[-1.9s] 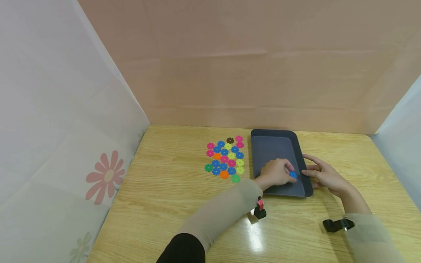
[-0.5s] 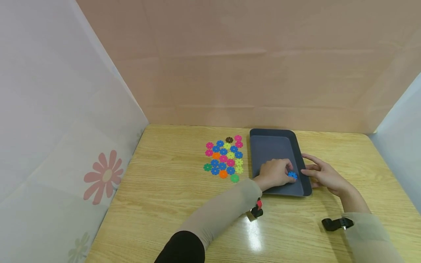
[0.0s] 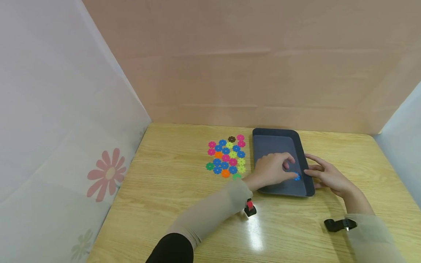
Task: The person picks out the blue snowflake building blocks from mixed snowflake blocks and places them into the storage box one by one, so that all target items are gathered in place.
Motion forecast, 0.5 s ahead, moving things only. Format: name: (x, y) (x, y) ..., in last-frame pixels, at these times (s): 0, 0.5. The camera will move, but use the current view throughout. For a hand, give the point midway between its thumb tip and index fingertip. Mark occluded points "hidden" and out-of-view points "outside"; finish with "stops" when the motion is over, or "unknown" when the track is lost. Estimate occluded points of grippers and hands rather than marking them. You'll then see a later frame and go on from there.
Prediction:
left hand: (302, 172) (276, 162)

